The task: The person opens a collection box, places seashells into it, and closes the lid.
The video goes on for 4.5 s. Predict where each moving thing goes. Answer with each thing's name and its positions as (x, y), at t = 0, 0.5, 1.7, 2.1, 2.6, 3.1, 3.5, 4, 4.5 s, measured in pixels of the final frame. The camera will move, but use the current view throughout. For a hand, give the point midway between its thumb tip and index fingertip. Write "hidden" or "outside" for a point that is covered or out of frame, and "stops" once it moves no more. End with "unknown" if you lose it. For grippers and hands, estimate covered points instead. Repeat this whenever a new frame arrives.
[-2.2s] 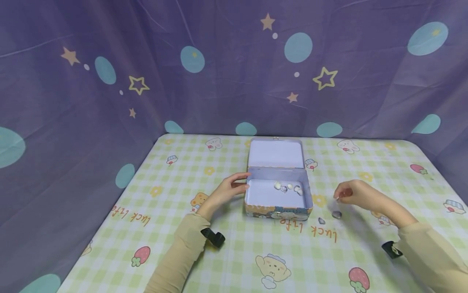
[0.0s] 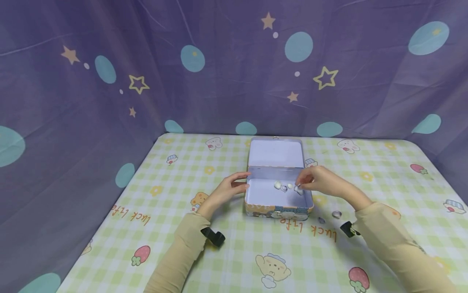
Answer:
right hand: (293, 187) (287, 189) (302, 189) (313, 193) (323, 200) (329, 206) (329, 211) (328, 213) (327, 215)

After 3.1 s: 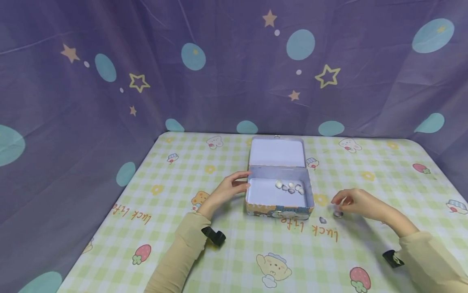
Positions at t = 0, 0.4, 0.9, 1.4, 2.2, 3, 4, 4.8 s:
round purple-rimmed seashell: (338, 214) (338, 213) (337, 213) (337, 214) (336, 214) (336, 207) (326, 192) (311, 188)
right hand: (330, 206) (330, 211) (330, 213) (329, 215) (328, 215) (328, 208) (319, 193) (303, 189)

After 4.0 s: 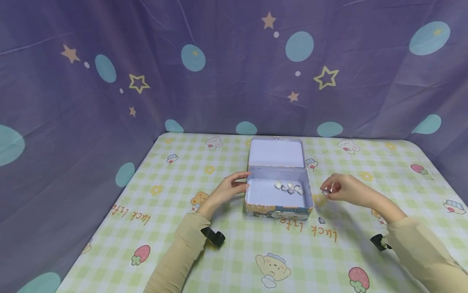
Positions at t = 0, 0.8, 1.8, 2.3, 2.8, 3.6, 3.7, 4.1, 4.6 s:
round purple-rimmed seashell: (325, 192) (310, 189) (294, 190) (293, 193) stops
right hand: (318, 193) (302, 190) (287, 192) (285, 193) (291, 192) (310, 199) (312, 201) (317, 209) (315, 216)

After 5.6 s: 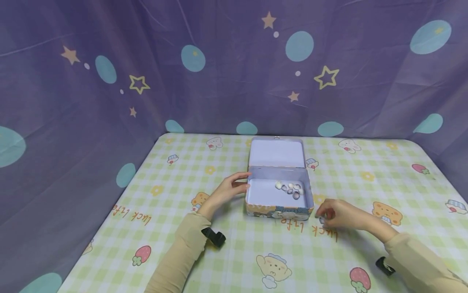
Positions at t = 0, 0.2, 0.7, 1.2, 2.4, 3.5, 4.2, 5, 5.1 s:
small purple-white seashell: (322, 220) (322, 220) (323, 220) (323, 219) (326, 207) (314, 186) (296, 187) (285, 189) (285, 189)
right hand: (315, 221) (315, 221) (315, 222) (316, 222) (319, 208) (306, 188) (290, 188) (279, 192) (279, 192)

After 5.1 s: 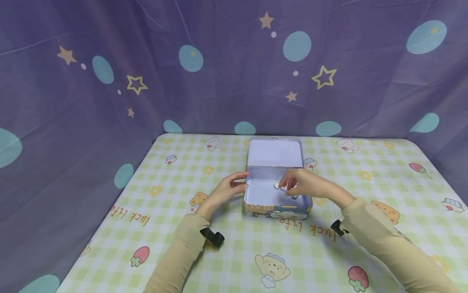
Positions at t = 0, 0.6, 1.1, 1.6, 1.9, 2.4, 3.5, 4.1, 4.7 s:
left hand: (243, 179) (243, 178) (238, 157) (240, 148) (240, 149) (242, 149) (242, 143) (241, 145) (240, 154)
right hand: (277, 191) (286, 177) (295, 159) (302, 147) (301, 151) (299, 155) (302, 150) (303, 154) (305, 156)

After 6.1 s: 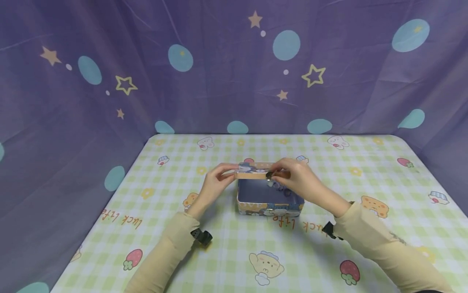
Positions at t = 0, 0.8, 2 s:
left hand: (232, 172) (232, 189) unknown
right hand: (265, 176) (267, 202) unknown

